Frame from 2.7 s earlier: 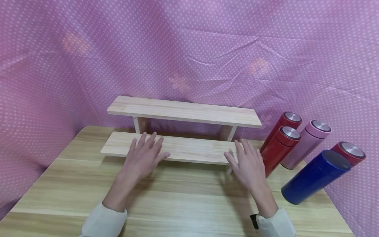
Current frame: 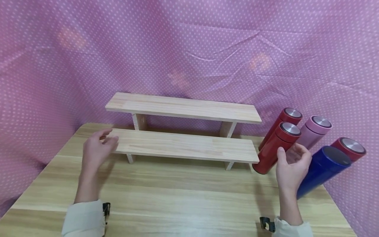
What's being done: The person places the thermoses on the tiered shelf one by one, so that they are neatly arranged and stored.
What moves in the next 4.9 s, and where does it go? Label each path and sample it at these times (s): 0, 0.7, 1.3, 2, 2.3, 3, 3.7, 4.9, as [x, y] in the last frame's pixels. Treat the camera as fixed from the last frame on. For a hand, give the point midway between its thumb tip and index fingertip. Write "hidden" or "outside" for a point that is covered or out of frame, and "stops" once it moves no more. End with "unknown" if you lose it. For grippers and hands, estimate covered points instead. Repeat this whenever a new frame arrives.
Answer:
red thermos: [277, 148] [277, 148] [277, 148] [276, 148] [277, 148] [279, 145] [285, 138] [271, 126]
left hand: [112, 133] [105, 139] [103, 143] stops
right hand: [285, 145] [278, 145] [272, 149] [269, 152] [270, 152] [272, 148] [275, 141] [262, 131]

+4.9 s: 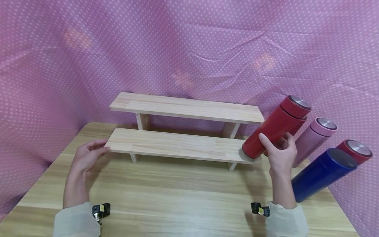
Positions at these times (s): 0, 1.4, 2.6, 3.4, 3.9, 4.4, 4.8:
red thermos: [276, 128] [247, 115] [241, 101] [232, 89] [220, 82] [211, 78] [205, 76]
right hand: [266, 132] [240, 118] [233, 104] [223, 93] [214, 86] [206, 82] [199, 80]

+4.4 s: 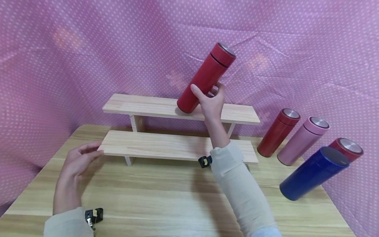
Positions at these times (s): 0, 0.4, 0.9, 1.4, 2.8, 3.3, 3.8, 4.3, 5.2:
red thermos: [205, 78] [199, 77] [192, 76] [187, 76] [184, 77] stops
right hand: [200, 82] [194, 81] [188, 80] [183, 81] [194, 85] [213, 90] [238, 95] [255, 103] [284, 112]

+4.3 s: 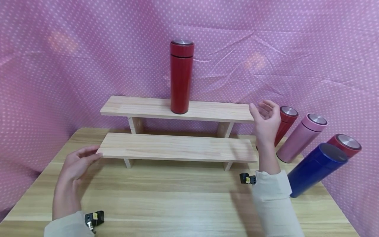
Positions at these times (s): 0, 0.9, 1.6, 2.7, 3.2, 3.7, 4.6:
right hand: [253, 102] [282, 110] [320, 114] [353, 145] [338, 154] [321, 160] [301, 171]

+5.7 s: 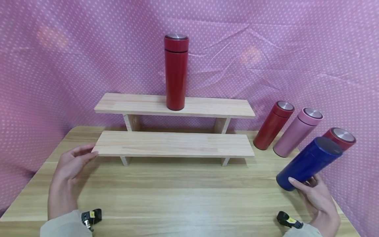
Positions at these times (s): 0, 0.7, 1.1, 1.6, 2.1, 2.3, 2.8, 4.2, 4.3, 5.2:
blue thermos: [309, 163] [304, 158] [302, 153] [299, 142] [295, 135] [294, 133] [289, 127] [266, 110] [265, 108] [256, 97]
right hand: [292, 171] [291, 168] [286, 162] [282, 153] [278, 146] [276, 145] [270, 139] [249, 122] [248, 120] [239, 110]

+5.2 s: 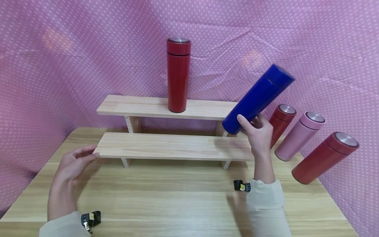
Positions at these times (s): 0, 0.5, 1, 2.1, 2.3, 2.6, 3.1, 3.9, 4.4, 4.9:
blue thermos: [258, 99] [252, 90] [241, 84] [220, 76] [217, 76] [215, 76] [212, 77] stops
right hand: [241, 112] [234, 104] [225, 99] [211, 89] [208, 89] [206, 89] [206, 90] [207, 91] [217, 93] [230, 98]

